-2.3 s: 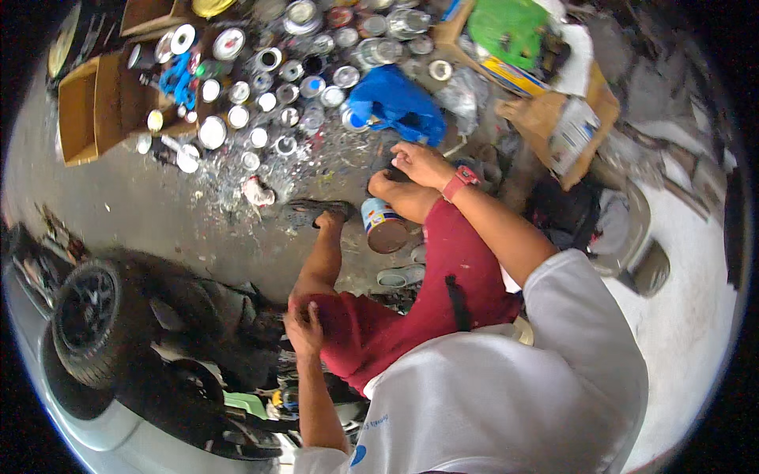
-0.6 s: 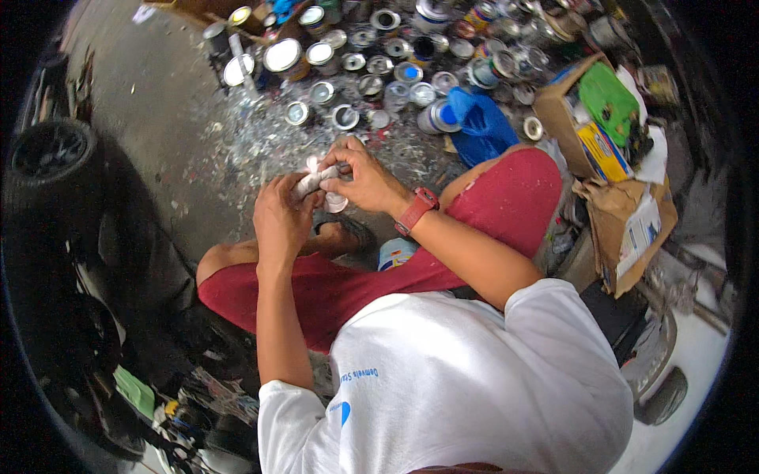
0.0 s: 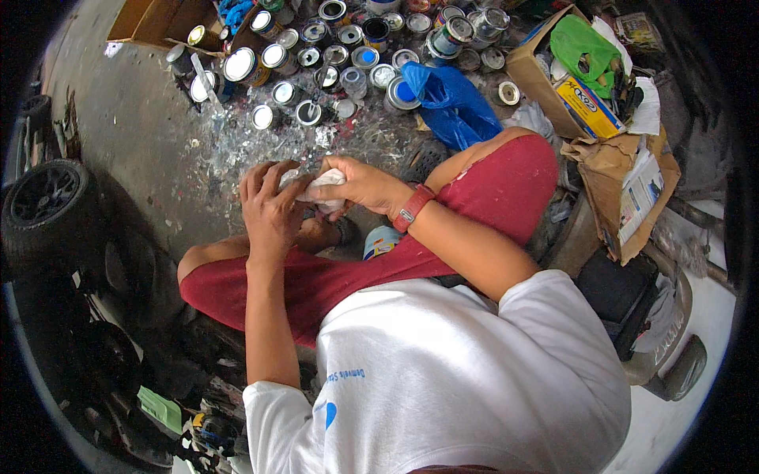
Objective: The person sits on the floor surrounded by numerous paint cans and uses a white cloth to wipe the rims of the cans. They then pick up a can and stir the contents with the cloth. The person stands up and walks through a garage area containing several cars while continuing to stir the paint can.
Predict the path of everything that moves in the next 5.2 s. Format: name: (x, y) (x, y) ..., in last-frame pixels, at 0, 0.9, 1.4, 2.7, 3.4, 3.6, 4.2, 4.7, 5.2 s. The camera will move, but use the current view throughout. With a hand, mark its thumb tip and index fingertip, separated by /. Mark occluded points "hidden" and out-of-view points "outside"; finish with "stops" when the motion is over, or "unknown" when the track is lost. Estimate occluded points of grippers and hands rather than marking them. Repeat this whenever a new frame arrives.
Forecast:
white cloth: (318, 187) outside outside (340, 77) (315, 104) (321, 111) (320, 106) (328, 108) (325, 102)
left hand: (296, 199)/(306, 173) (289, 119)/(272, 112) (317, 131)/(287, 116) (326, 130)/(294, 108) (326, 136)/(294, 110) (325, 140)/(296, 113) (327, 136)/(293, 109) (324, 140)/(293, 113) (316, 139)/(280, 114)
right hand: (310, 194)/(313, 188) outside outside (321, 63)/(334, 63) (302, 108)/(306, 101) (307, 108)/(311, 101) (306, 99)/(309, 94) (313, 105)/(317, 99) (310, 88)/(310, 84)

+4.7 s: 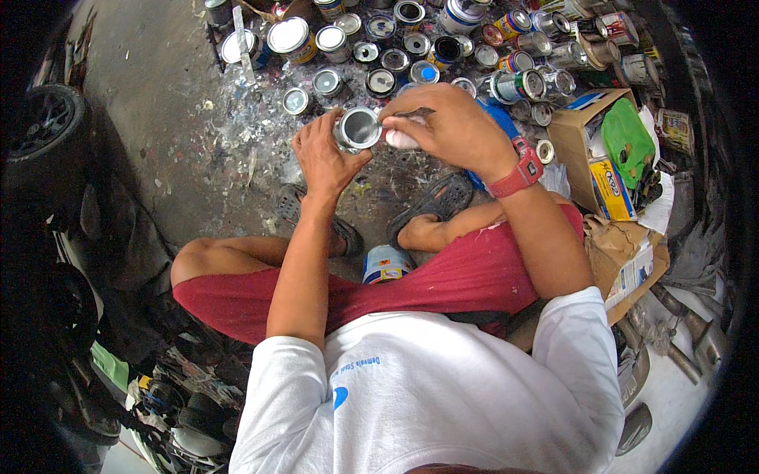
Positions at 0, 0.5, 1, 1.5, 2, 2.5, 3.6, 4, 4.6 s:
white cloth: (403, 135) (404, 127) (449, 95) (488, 63) (466, 40) (429, 25) (446, 20) (496, 30) (502, 22)
small open can of gray paint: (359, 128) (350, 124) (327, 103) (287, 54) (264, 29) (229, 49) (282, 55) (313, 111) (346, 137)
metal stirring stick: (403, 116) (405, 99) (427, 70) (412, 29) outside (388, 5) stops
left hand: (365, 151)/(340, 112) (358, 148)/(327, 109) (337, 128)/(299, 91) (309, 81)/(265, 43) (285, 52)/(240, 19) (251, 73)/(208, 43) (289, 89)/(256, 38) (324, 129)/(296, 102) (360, 155)/(328, 127)
right hand: (388, 126)/(389, 117) (395, 107)/(391, 100) (446, 60)/(432, 60) (502, 28)/(475, 24) (485, 30)/(478, 29) (439, 9)/(430, 11) (461, 10)/(448, 5) (505, 19)/outside (515, 19)/(506, 2)

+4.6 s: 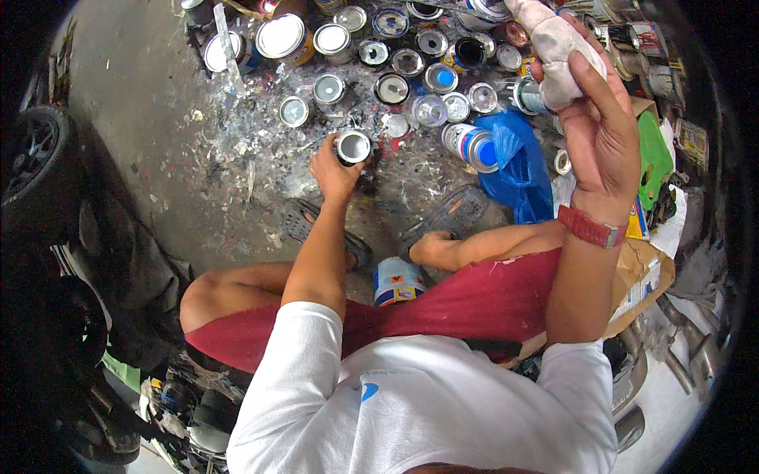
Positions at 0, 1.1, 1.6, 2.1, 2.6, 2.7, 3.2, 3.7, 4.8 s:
white cloth: (557, 50) (551, 54) (559, 53) (564, 55) (576, 54) (581, 55) (547, 53) (434, 14) (353, 111)
metal stirring stick: outside outside outside outside outside outside outside outside (324, 89)
small round can lid: (328, 88) (328, 84) (301, 85) (352, 61) (398, 56) stops
left hand: (367, 164)/(331, 135) (330, 96)/(323, 83) (309, 87)/(306, 87) (331, 67)/(339, 68) (387, 53)/(385, 55) (379, 53)/(375, 53) (270, 117)/(271, 104) (192, 118)/(185, 99) (136, 109)/(135, 94)
right hand: (580, 55)/(562, 21) (574, 50)/(555, 21) (579, 47)/(564, 10) (587, 45)/(571, 6) (608, 48)/(583, 13) (611, 47)/(586, 11) (569, 18)/(544, 19) outside (334, 88)/(339, 80)

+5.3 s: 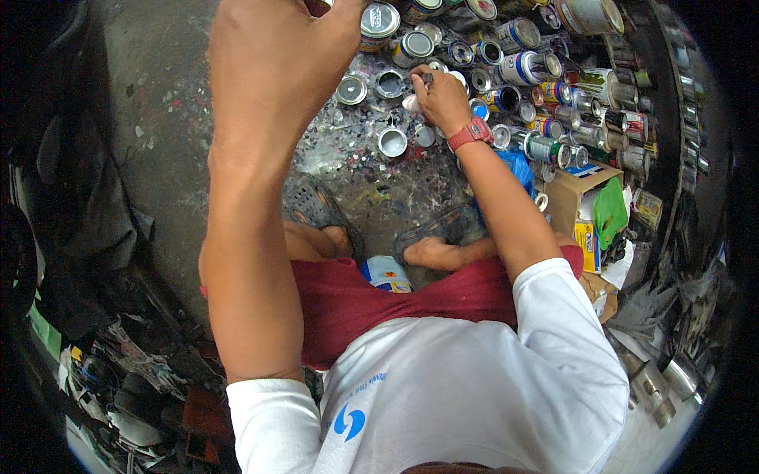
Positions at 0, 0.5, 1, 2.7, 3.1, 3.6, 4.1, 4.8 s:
white cloth: (412, 103) (408, 105) (407, 103) (416, 180) (585, 182) (609, 160) stops
metal stirring stick: (413, 79) (414, 78) (418, 76) (441, 78) stops
right hand: (411, 78)/(412, 73) (410, 77)/(410, 76) (414, 76)/(414, 76) (426, 149)/(425, 136) (614, 163)/(607, 138) (640, 150)/(626, 127) (637, 164)/(625, 142) (633, 163)/(620, 139)

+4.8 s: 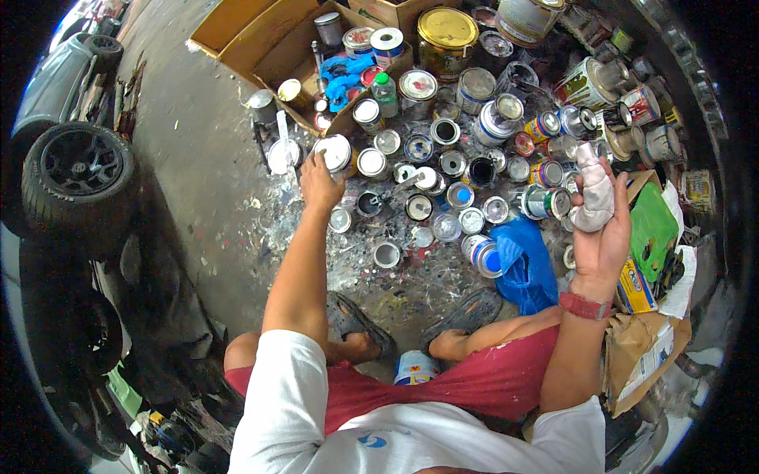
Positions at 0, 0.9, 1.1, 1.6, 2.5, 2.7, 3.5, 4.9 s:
white cloth: (594, 192) (611, 189) (630, 200) (639, 205) (634, 205) (631, 202) (629, 195) (616, 197)
left hand: (341, 176)/(320, 152) (340, 177)/(322, 130) (333, 177)/(322, 122) (323, 177)/(317, 122) (333, 173)/(333, 135) (326, 181)/(334, 137) stops
right hand: (626, 177)/(599, 157) (640, 184)/(620, 161) (658, 196)/(639, 174) (665, 203)/(649, 182) (660, 189)/(643, 161) (659, 187)/(642, 159) (654, 189)/(634, 165) (645, 187)/(626, 165)

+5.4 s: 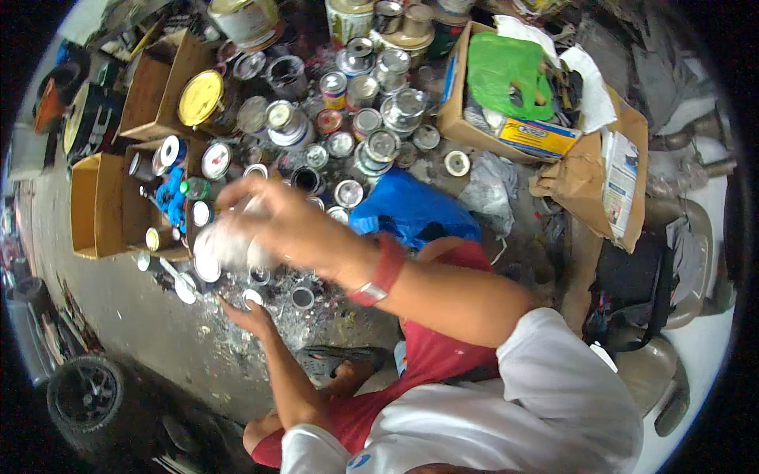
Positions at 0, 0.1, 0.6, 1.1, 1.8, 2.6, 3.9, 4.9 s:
white cloth: (231, 243) (226, 303) (219, 334) (260, 162) (522, 116) (410, 168) (456, 186) hidden
green-labeled paint can: (379, 149) (379, 149) (379, 149) (379, 149) (379, 149) (378, 149) (437, 165) (442, 166)
left hand: (242, 295)/(216, 290) (276, 316)/(249, 317) (304, 326)/(275, 321) (235, 386)/(212, 375) (232, 364)/(206, 345) (255, 367)/(223, 336) (233, 346)/(210, 316) (229, 345)/(209, 317)
right hand: (245, 204)/(241, 191) (213, 294)/(211, 275) (206, 330)/(199, 302) (251, 149)/(253, 150) (537, 119)/(528, 88) (394, 163)/(396, 126) (444, 179)/(449, 145) (403, 185)/(366, 172)

